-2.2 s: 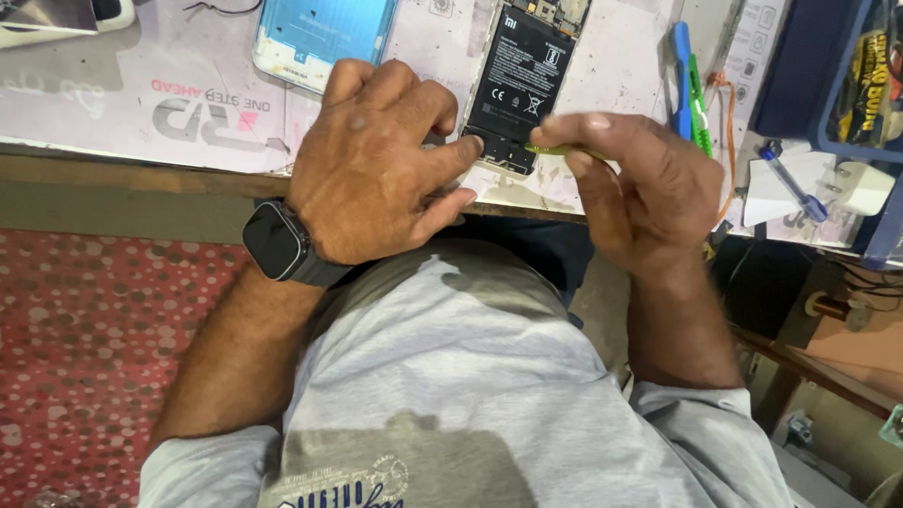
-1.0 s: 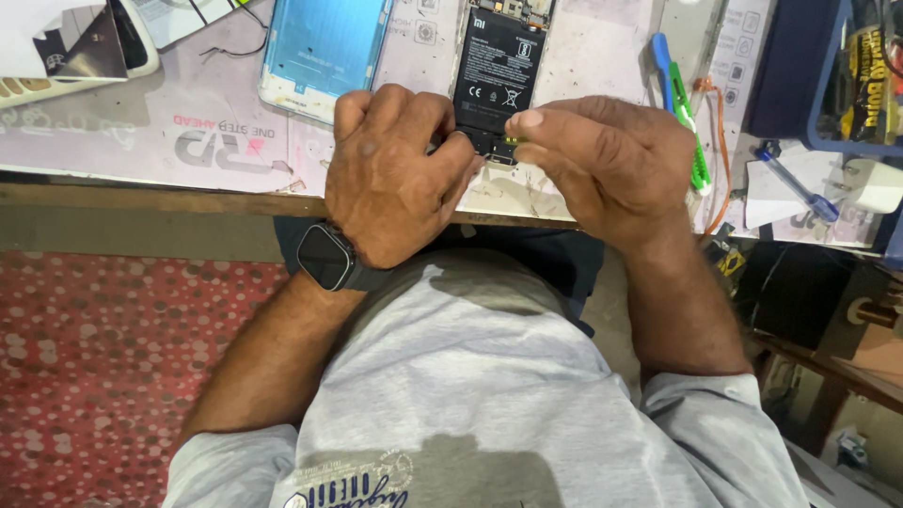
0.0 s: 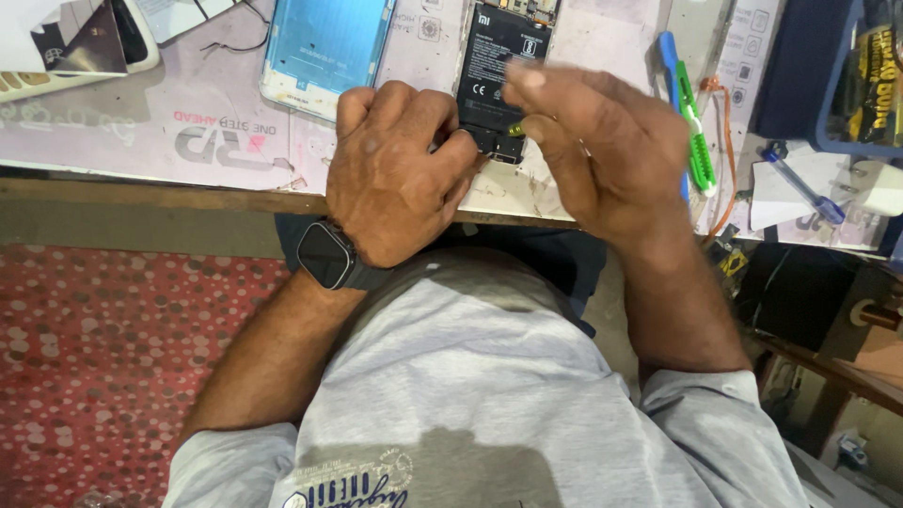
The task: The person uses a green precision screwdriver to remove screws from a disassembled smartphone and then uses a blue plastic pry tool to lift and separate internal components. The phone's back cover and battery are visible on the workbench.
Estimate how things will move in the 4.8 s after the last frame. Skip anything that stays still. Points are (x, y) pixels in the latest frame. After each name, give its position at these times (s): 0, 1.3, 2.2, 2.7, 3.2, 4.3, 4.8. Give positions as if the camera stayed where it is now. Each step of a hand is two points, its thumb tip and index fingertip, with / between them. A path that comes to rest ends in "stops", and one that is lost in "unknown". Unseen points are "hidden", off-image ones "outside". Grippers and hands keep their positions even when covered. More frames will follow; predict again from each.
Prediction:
green precision screwdriver: (516, 128) hidden hidden hidden (617, 116) outside outside
left hand: (481, 161)/(462, 157) (481, 162)/(455, 158) (470, 170)/(453, 163) (482, 173)/(464, 170) (478, 168)/(462, 162) (443, 51)/(414, 73) (439, 42)/(420, 42)
right hand: (525, 120)/(531, 83) (508, 130)/(533, 91) (523, 136)/(510, 95) (520, 158)/(526, 134) (590, 112)/(636, 90) outside outside

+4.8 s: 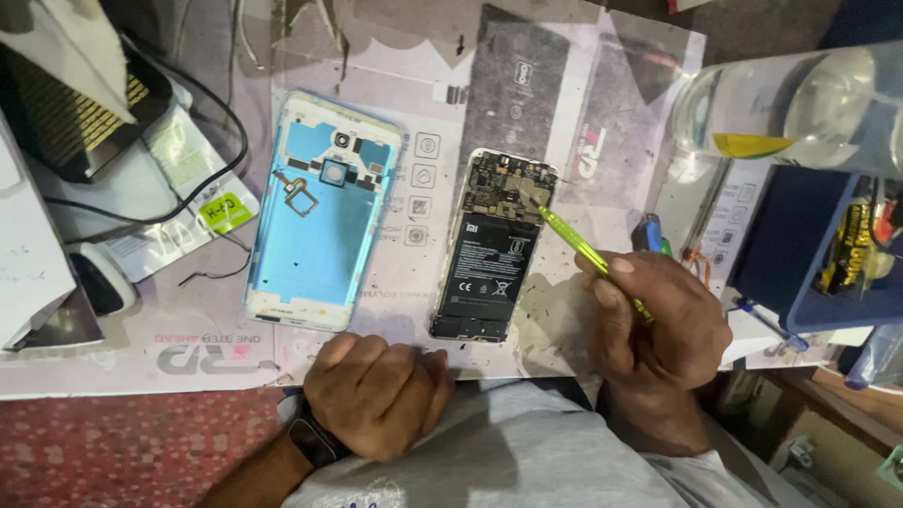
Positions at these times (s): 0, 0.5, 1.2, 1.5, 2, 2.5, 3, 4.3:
green precision screwdriver: (588, 254) (541, 225) (539, 226) (541, 237) (583, 247) (542, 231) (539, 263) (543, 279)
right hand: (609, 273)/(623, 262) (564, 264)/(574, 250) (559, 259)/(566, 245) (568, 267)/(575, 255) (592, 275)/(613, 260) (569, 262)/(577, 250) (559, 332)/(559, 298) (560, 299)/(568, 294)

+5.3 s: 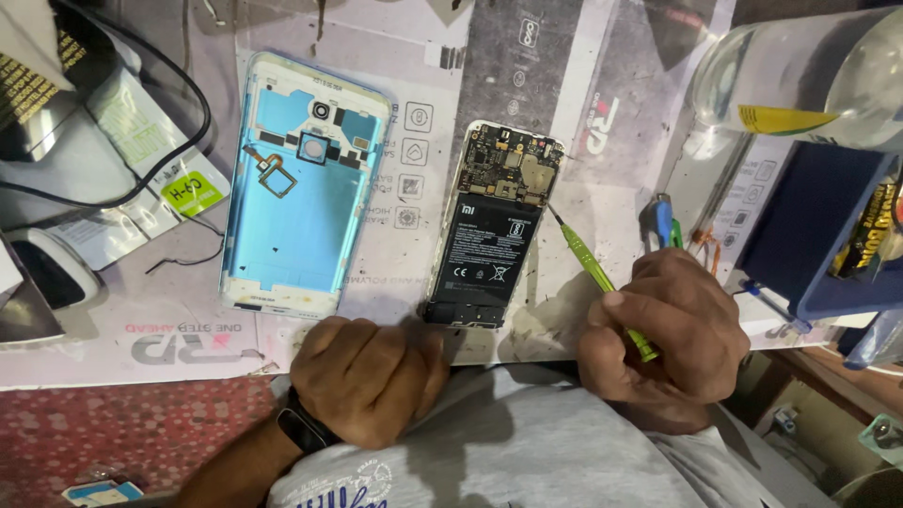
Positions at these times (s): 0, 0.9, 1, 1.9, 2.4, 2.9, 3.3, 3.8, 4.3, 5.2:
green precision screwdriver: (600, 278) (604, 277) (603, 276) (609, 254) (612, 241) (611, 232) (604, 248) (605, 277) (537, 381) (321, 491)
left hand: (431, 328)/(417, 346) (431, 327)/(412, 357) (431, 326)/(411, 356) (432, 327)/(412, 355) (434, 325)/(414, 357) (434, 328)/(414, 356) (435, 326)/(414, 352) (431, 362)/(411, 395) (442, 455)/(416, 472) (187, 444)/(172, 473)
right hand: (608, 306)/(619, 298) (609, 309)/(620, 301) (610, 305)/(620, 300) (605, 289)/(625, 278) (616, 275)/(633, 258) (611, 260)/(631, 247) (605, 283)/(617, 269) (621, 312)/(632, 308) (556, 391)/(569, 396) (320, 486)/(326, 492)

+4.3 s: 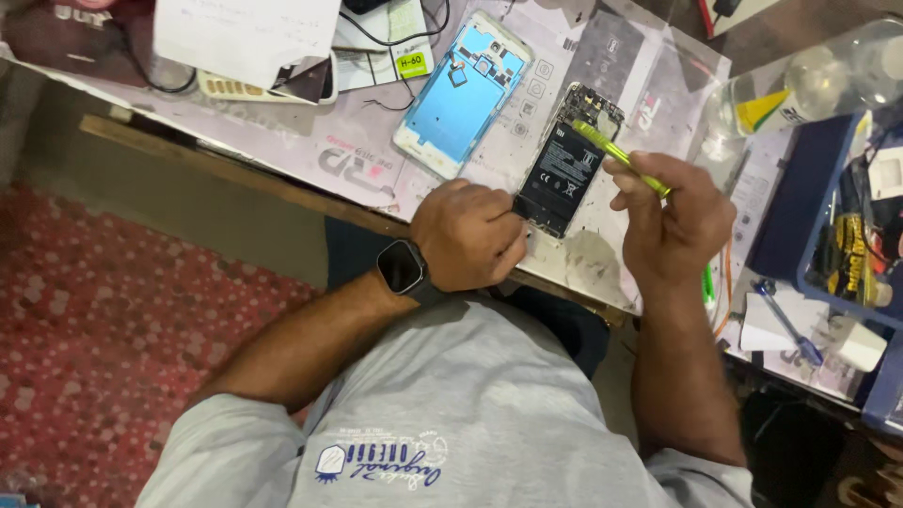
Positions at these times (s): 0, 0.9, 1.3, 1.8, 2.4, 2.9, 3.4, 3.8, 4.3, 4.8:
green precision screwdriver: (617, 154) (476, 132) (468, 125) (540, 139) (597, 189) (659, 210) (693, 236) (682, 252) (682, 259) (680, 262)
left hand: (525, 232)/(501, 241) (394, 94)/(367, 122) (391, 102)/(389, 91) (446, 148)/(447, 121) (524, 188)/(517, 185) (568, 210)/(563, 206) (580, 224)/(578, 213) (589, 235)/(579, 224) (590, 245)/(579, 235) (589, 239)/(580, 236)
right hand: (628, 169)/(640, 161) (476, 129)/(494, 103) (470, 120)/(487, 97) (550, 135)/(574, 111) (610, 192)/(638, 175) (663, 210)/(714, 189) (702, 237)/(752, 226) (686, 254)/(748, 247) (685, 262)/(749, 250) (680, 261)/(738, 257)

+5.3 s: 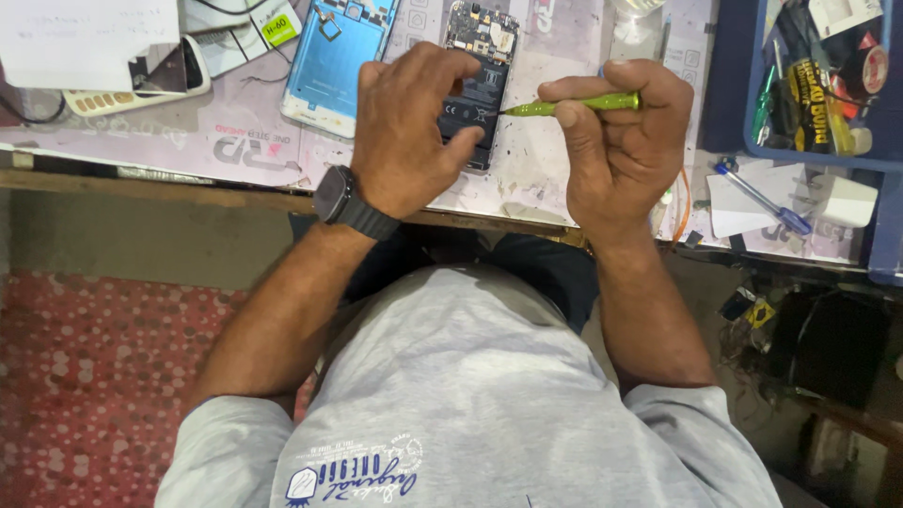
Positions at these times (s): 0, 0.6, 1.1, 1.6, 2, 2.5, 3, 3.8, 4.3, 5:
green precision screwdriver: (567, 104) (550, 135) (533, 116) (462, 94) (508, 98) (446, 96) (442, 99) (419, 89) hidden hidden
left hand: (478, 134)/(476, 77) (461, 95)/(472, 61) (438, 81)/(463, 51) (429, 73)/(456, 44) (426, 70)/(457, 42) (439, 83)/(460, 43) (442, 85)/(460, 43) (441, 82)/(460, 41) (412, 92)/(443, 57) (414, 98)/(441, 66)
right hand: (568, 107)/(618, 71) (562, 136)/(599, 102) (549, 120)/(588, 76) (475, 99)/(494, 48) (524, 96)/(555, 46) (459, 107)/(472, 55) (455, 109)/(468, 57) (422, 114)/(429, 50) (413, 118)/(398, 82) (417, 119)/(395, 64)

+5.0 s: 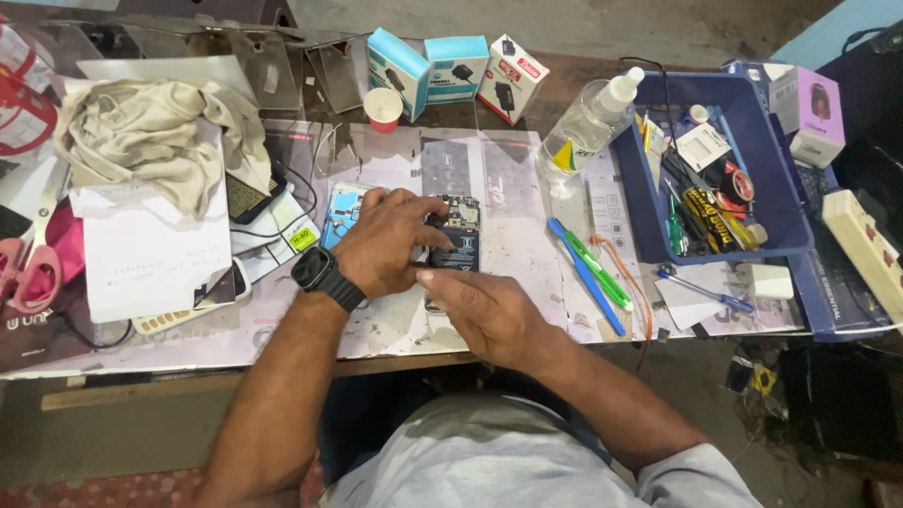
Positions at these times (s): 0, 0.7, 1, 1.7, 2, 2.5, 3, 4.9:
right hand: (444, 305)/(429, 278) (437, 313)/(421, 296) (441, 306)/(423, 289) (437, 311)/(423, 286) (435, 311)/(421, 286) (429, 301)/(417, 274) (438, 302)/(427, 277) (346, 241)/(336, 210)

